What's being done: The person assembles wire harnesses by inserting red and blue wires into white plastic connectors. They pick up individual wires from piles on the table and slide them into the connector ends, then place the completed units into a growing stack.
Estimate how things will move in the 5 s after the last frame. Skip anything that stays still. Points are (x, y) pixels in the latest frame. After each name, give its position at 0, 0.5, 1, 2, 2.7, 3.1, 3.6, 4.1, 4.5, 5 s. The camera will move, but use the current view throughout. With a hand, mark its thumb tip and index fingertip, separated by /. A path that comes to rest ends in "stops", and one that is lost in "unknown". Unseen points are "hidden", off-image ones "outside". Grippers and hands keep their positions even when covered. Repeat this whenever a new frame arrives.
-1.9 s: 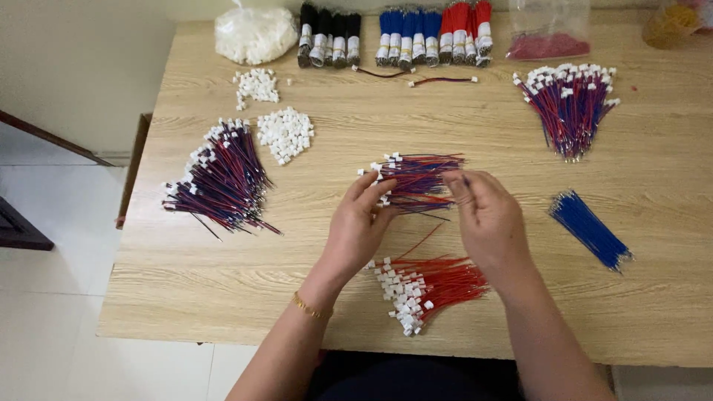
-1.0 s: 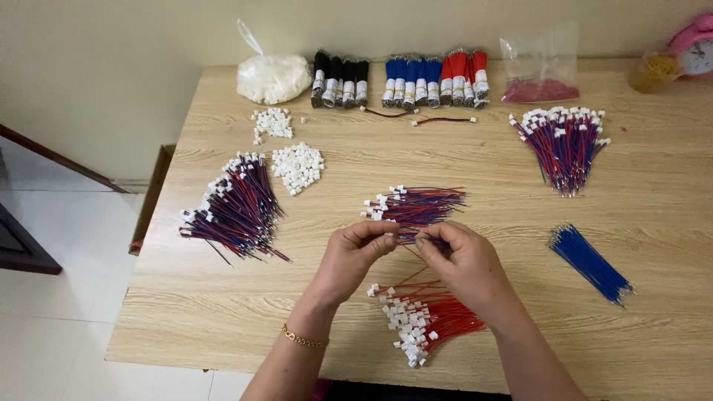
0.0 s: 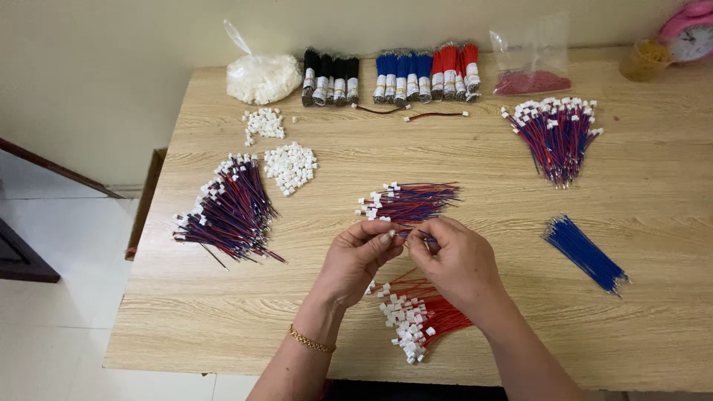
thin bunch of blue wires: (428, 241) (425, 239) (453, 213) (443, 246) (437, 251) (434, 250) (427, 245) (425, 245) (428, 241) (464, 222)
red wire with white connector: hidden hidden hidden (404, 277) (401, 273) (400, 243) (401, 243) (404, 241) (408, 235) (420, 224)
left hand: (389, 237)/(391, 227) (396, 238)/(396, 229) (391, 251)/(395, 227) (372, 274)/(375, 267) (375, 283)/(379, 276) (382, 252)/(388, 243) (388, 243)/(392, 232) (393, 240)/(398, 230) (396, 239)/(400, 231) (398, 224)/(399, 215)
right hand: (412, 239)/(416, 241) (411, 234)/(414, 235) (446, 212)/(437, 209) (425, 240)/(419, 235) (419, 248)/(414, 243) (414, 248)/(411, 245) (411, 244)/(413, 247) (415, 242)/(417, 245) (411, 236)/(416, 238) (448, 219)/(448, 213)

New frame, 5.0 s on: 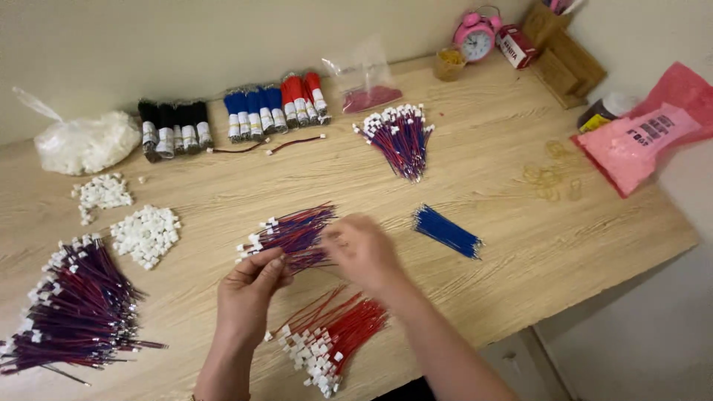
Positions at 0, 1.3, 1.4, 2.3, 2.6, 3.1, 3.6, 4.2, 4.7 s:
thin bunch of blue wires: (340, 241) (436, 189) (425, 192) (328, 217) (316, 234) (315, 255) (320, 255) (311, 258) (308, 257)
red wire with white connector: hidden (312, 305) (312, 305) (292, 308) (292, 295) (289, 260) (292, 262) (287, 263) (286, 259)
left hand: (279, 263)/(279, 253) (280, 335)/(282, 327) (280, 334)/(281, 321) (260, 323)/(253, 322) (255, 300)/(260, 294) (279, 259)/(279, 258) (281, 266)/(280, 252) (269, 264)/(272, 247) (274, 263)/(270, 250)
right hand: (324, 243)/(325, 237) (438, 196)/(436, 194) (425, 199)/(425, 201) (333, 225)/(328, 228) (313, 244)/(308, 241) (301, 262)/(296, 260) (300, 263)/(299, 266) stops

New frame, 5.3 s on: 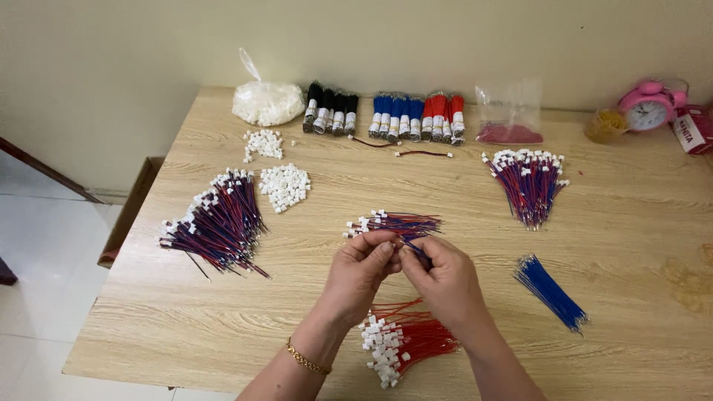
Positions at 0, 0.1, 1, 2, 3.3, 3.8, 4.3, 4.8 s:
red wire with white connector: hidden hidden (399, 305) (395, 258) stops
left hand: (390, 246)/(392, 239) (389, 240)/(392, 230) (372, 308)/(370, 303) (390, 256)/(393, 256) (380, 247)/(384, 256) (384, 248)/(387, 259) (381, 245)/(388, 254) (387, 246)/(394, 254)
right hand: (402, 255)/(399, 259) (404, 250)/(405, 253) (420, 254)/(414, 249) (403, 259)/(400, 255) (402, 259)/(404, 255) (404, 260)/(405, 256) (398, 258)/(399, 260) (401, 263)/(401, 269)

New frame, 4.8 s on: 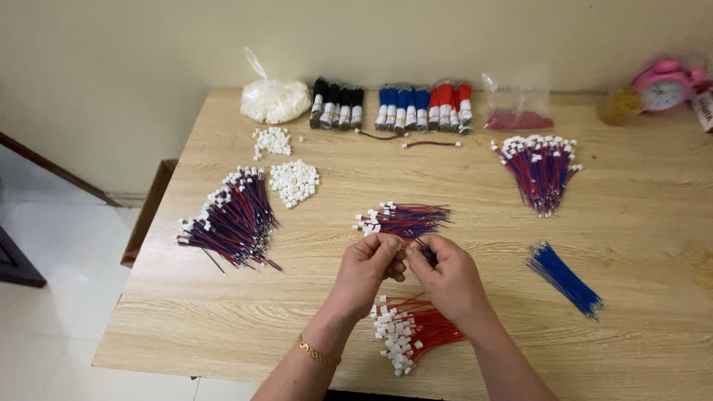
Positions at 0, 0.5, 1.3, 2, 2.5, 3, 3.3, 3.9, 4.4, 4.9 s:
thin bunch of blue wires: (426, 251) (449, 278) (427, 261) (433, 220) (418, 241) (419, 250) (428, 245) (433, 246) (432, 249) (428, 251)
red wire with white connector: (403, 246) (426, 265) (408, 255) hidden hidden hidden hidden hidden hidden hidden
red wire with white connector: hidden hidden hidden (411, 301) (394, 246) (400, 248) (406, 248) stops
left hand: (395, 239)/(403, 246) (416, 258)/(424, 265) (403, 248)/(408, 255) (385, 298)/(383, 297) (386, 246)/(386, 241) (394, 243)/(397, 240) (399, 239)/(400, 232) (391, 243)/(397, 230) (391, 241)/(398, 230) (396, 243)/(402, 234)
right hand: (409, 255)/(410, 260) (433, 280)/(433, 283) (414, 263)/(416, 265) (426, 221)/(418, 217) (407, 242)/(406, 235) (405, 249)/(402, 248) (410, 242)/(407, 243) (414, 243)/(416, 245) stops

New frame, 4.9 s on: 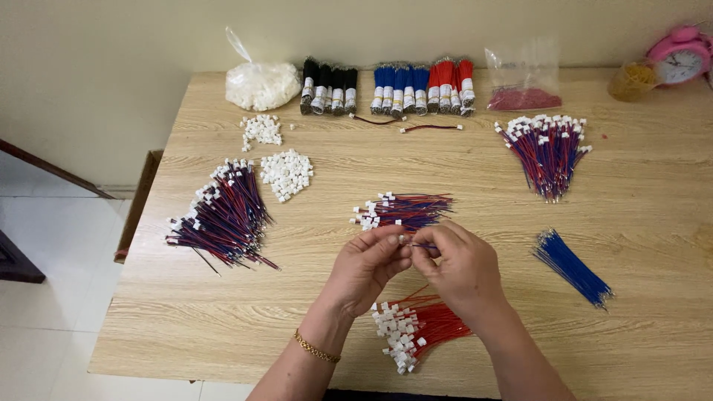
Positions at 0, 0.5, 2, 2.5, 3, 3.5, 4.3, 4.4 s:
thin bunch of blue wires: (429, 250) (446, 228) (427, 253) stops
left hand: (395, 240)/(401, 229) (386, 229)/(388, 219) (390, 247)/(391, 239) (385, 243)/(382, 230) (386, 243)/(383, 231) (391, 240)/(389, 229) (399, 242)/(398, 233) (398, 242)/(397, 233)
right hand: (416, 244)/(417, 244) (438, 215)/(431, 215) (407, 251)/(402, 248) (410, 249)/(408, 245) (411, 251)/(409, 248) stops

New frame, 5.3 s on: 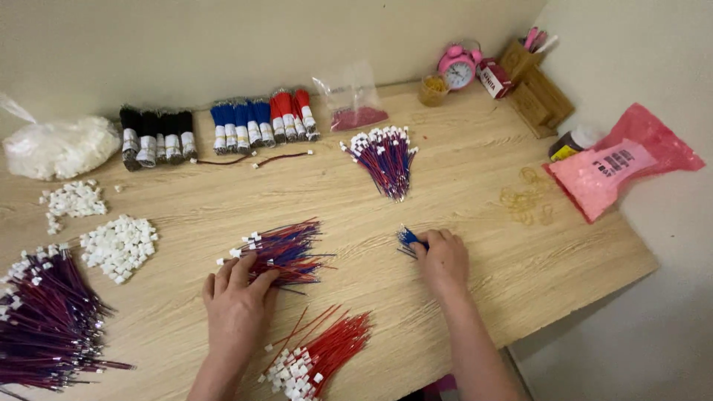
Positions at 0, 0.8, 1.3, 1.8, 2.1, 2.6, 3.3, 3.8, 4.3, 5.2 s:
thick bunch of blue wires: (412, 238) (446, 204) (329, 269) (306, 284) (302, 278) (302, 282) (300, 279) (300, 281) (297, 282) (337, 236)
red wire with white connector: hidden hidden (308, 322) (307, 325) (284, 318) (292, 308) (275, 285) (278, 287) (275, 288) (284, 262)
left hand: (277, 288)/(275, 272) (255, 341)/(262, 323) (270, 367)/(270, 344) (277, 337)/(272, 334) (258, 310)/(263, 300) (276, 290)/(278, 290) (264, 287)/(267, 273) (269, 293)/(270, 277) (267, 291)/(270, 275) (251, 295)/(232, 270)
right hand: (414, 245)/(421, 240) (456, 212)/(450, 215) (336, 269)/(327, 275) (297, 285)/(293, 288) (294, 278)/(289, 285) (285, 294)/(285, 290) (287, 287)/(284, 288) (289, 287)/(290, 284) (283, 286)/(293, 289) (324, 237)/(321, 242)

